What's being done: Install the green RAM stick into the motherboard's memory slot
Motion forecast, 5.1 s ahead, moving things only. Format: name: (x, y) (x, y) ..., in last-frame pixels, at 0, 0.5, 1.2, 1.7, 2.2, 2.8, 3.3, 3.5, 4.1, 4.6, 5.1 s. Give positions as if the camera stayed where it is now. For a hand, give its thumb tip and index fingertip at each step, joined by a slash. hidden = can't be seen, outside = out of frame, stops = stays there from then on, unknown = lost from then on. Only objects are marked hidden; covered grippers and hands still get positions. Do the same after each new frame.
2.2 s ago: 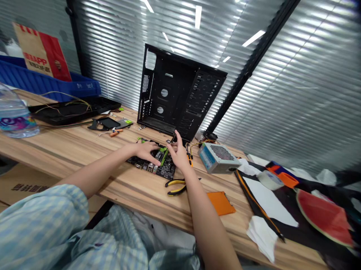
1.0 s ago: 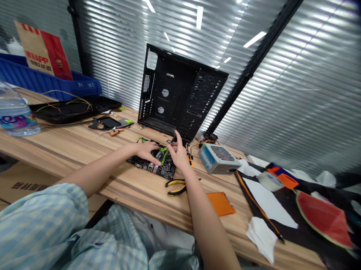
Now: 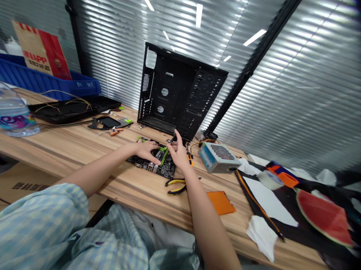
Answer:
green RAM stick: (173, 138) (168, 139) (163, 143) (175, 139) (174, 139) (171, 139) (174, 138) (164, 141) (174, 138) (176, 139) (164, 142)
right hand: (168, 145)/(175, 130) (165, 147)/(169, 131) (162, 148)/(162, 132) (170, 144)/(179, 130) unknown

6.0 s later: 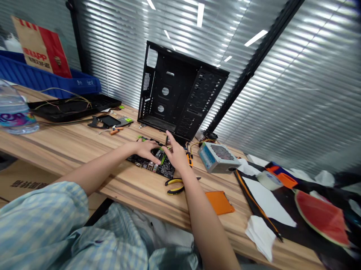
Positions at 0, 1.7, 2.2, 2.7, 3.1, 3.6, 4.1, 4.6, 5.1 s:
green RAM stick: (167, 140) (175, 140) (174, 139) (161, 146) (171, 140) (161, 144) (170, 140) (160, 146) (173, 139)
left hand: (160, 164)/(161, 147) (151, 170)/(159, 152) stops
right hand: (164, 147)/(167, 131) (169, 144)/(178, 131) (168, 145)/(177, 131) (158, 153)/(159, 136) (166, 146)/(174, 131) (158, 151)/(160, 135) (165, 147)/(172, 130) (158, 152)/(159, 136) (167, 146)/(175, 130)

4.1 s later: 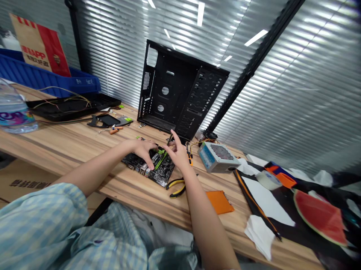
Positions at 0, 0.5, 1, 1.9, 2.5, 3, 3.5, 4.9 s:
green RAM stick: (170, 140) (160, 145) (173, 139) (172, 139) (161, 144) (172, 139) (165, 140) (162, 143)
right hand: (165, 146)/(172, 130) (157, 152)/(158, 135) (167, 145)/(175, 130) (166, 145)/(175, 130) (159, 150)/(159, 135) (167, 145)/(175, 130) (162, 148)/(166, 132) (160, 149)/(160, 134)

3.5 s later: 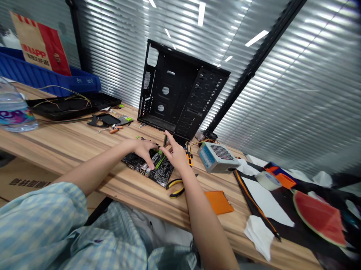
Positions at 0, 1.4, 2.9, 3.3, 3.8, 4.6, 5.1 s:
green RAM stick: (165, 140) (162, 143) (167, 140) (174, 138) (168, 139) stops
right hand: (162, 148)/(166, 131) (160, 149)/(161, 134) (163, 150)/(170, 131) (167, 147)/(178, 130) (164, 149)/(171, 130) (166, 148)/(174, 129) (166, 148)/(174, 129)

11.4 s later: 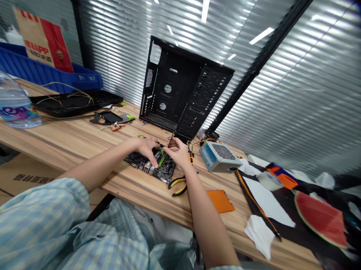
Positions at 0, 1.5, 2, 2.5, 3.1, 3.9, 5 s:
right hand: (164, 148)/(168, 140) (162, 149)/(167, 145) (162, 150)/(166, 145) (164, 148)/(167, 142) (163, 149)/(165, 142) (166, 145)/(176, 131) (167, 143)/(176, 134)

